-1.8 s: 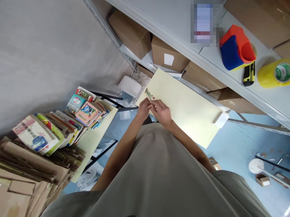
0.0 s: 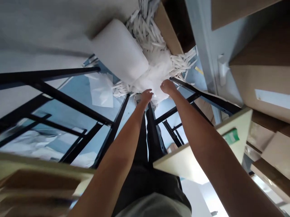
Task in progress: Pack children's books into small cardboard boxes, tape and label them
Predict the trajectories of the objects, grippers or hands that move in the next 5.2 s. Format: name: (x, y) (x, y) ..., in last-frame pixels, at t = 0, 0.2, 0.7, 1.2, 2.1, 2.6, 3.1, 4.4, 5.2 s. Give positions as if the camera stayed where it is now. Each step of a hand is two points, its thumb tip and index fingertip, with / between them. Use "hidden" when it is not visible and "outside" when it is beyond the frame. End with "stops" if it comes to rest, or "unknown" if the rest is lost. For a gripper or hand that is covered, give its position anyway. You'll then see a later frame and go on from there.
small green and yellow children's book: (229, 138) (229, 138) (229, 138) (229, 138) (229, 138) (229, 138) (229, 138) (229, 138) (217, 130)
white foam wrapping sheet: (155, 75) (155, 75) (157, 78) (155, 78) (153, 104) hidden hidden (200, 156) (197, 151)
left hand: (153, 94)/(153, 90) (155, 91)/(154, 88) (157, 89)/(156, 87) (154, 89)/(152, 88) unknown
right hand: (161, 87)/(161, 86) (160, 85)/(160, 85) (162, 85)/(162, 85) (164, 83)/(167, 82) (168, 104)/(175, 108) unknown

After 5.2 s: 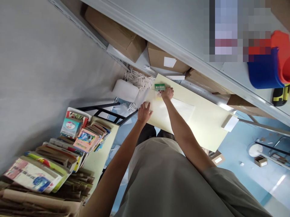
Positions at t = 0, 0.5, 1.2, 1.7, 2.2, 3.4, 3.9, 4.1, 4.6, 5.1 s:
small green and yellow children's book: (159, 90) (174, 91) (178, 108) (178, 108) (178, 108) hidden (175, 106) (175, 106) (176, 105) (176, 107)
white foam wrapping sheet: (167, 111) (164, 111) (168, 109) (167, 110) (163, 108) (162, 105) stops
left hand: (151, 111)/(149, 103) (151, 111)/(146, 103) (164, 114)/(165, 107) (163, 115)/(163, 107) (173, 114)/(173, 110) unknown
right hand: (161, 91)/(165, 88) (176, 90)/(179, 92) (178, 107)/(182, 109) (188, 108)/(189, 108) (188, 109)/(188, 112) (176, 108)/(176, 110) (181, 107)/(180, 106) (181, 104)/(182, 105) (182, 104)/(182, 104) (181, 105)/(178, 103)

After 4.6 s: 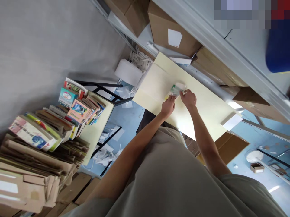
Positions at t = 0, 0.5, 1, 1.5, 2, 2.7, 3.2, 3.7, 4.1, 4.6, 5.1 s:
white foam wrapping sheet: (161, 89) (159, 88) (160, 88) (163, 88) (162, 90) (167, 96) (167, 96) (167, 96) (163, 88) stops
yellow and black utility knife: outside outside outside outside outside outside outside (272, 106) (173, 93) (167, 85) (166, 85)
left hand: (172, 103)/(176, 98) (171, 100)/(171, 100) (163, 100)/(163, 100) (165, 97)/(168, 93) (157, 96)/(159, 86) (194, 58)/(205, 53) outside (162, 90)/(165, 86) (160, 100)/(163, 93) (158, 88)/(166, 83) (158, 87)/(167, 82)
right hand: (181, 92)/(181, 93) (179, 94)/(177, 91) (175, 90)/(176, 86) (177, 95)/(182, 92) (175, 95)/(177, 94) (261, 51)/(257, 38) outside (245, 109)/(269, 100) (170, 98)/(172, 95) (165, 90)/(171, 84) (164, 93)/(169, 83)

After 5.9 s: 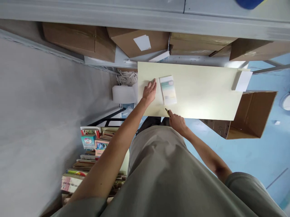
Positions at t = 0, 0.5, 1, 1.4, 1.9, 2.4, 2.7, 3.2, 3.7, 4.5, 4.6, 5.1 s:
small green and yellow children's book: (168, 90) (174, 88) (216, 107) (175, 92) (169, 90) (179, 93) (188, 88) (193, 87) (186, 101) (189, 95) (189, 100) (164, 94)
white foam wrapping sheet: (168, 90) (174, 86) (217, 105) (175, 92) (169, 90) (180, 92) (187, 88) (193, 87) (187, 99) (189, 94) (189, 100) (163, 94)
yellow and black utility knife: (169, 113) (211, 92) outside outside stops
left hand: (154, 92)/(158, 82) (184, 94)/(185, 84) outside (172, 92)/(172, 86) (168, 96)/(166, 90) (172, 93)/(169, 92) (176, 92)/(171, 96) (191, 104)/(189, 91) (178, 99)/(174, 95) (183, 106)/(178, 95) (172, 100)/(167, 92) (157, 93)/(156, 97)
right hand: (172, 118)/(170, 110) (206, 98)/(209, 83) outside (267, 33)/(258, 25) (172, 93)/(172, 91) (180, 95)/(177, 90) (194, 91)/(188, 81) (193, 89)/(185, 88) (200, 94)/(189, 97) (185, 96)/(182, 92) (189, 96)/(183, 92) (168, 94)/(168, 91)

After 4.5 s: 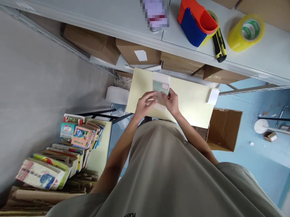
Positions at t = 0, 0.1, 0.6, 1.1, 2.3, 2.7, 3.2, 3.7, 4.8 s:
small green and yellow children's book: (161, 90) (160, 93) (147, 91) (139, 83) stops
white foam wrapping sheet: (161, 89) (160, 93) (147, 91) (139, 83) stops
small cardboard box with white labels: hidden hidden hidden hidden outside outside outside outside (168, 108)
left hand: (157, 99)/(156, 92) (151, 94)/(149, 89) (142, 90)/(142, 94) (133, 84)/(135, 84) (116, 133)/(118, 130) (74, 195)/(77, 187) outside outside (146, 106)/(148, 105)
right hand: (159, 91)/(160, 91) (161, 91)/(161, 91) (150, 92)/(152, 91) (144, 86)/(146, 82) (134, 116)/(134, 112) (90, 157)/(90, 150) outside outside/(39, 214) (184, 113)/(184, 112)

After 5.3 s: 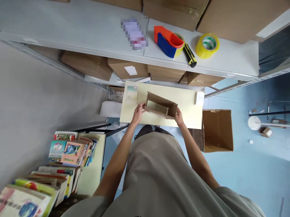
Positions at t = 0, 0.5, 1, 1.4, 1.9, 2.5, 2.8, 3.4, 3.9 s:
orange and blue tape dispenser: (169, 42) (169, 42) (169, 42) (169, 42) (169, 42) (165, 41) (165, 75) (155, 96) (148, 107)
left hand: (141, 103)/(145, 104) (147, 106)/(144, 99) (149, 110)/(144, 96) (150, 105)/(149, 102) (149, 96)/(149, 94) (158, 59)/(159, 54) (160, 88)/(158, 88) (146, 98)/(147, 98) (137, 101)/(137, 105)

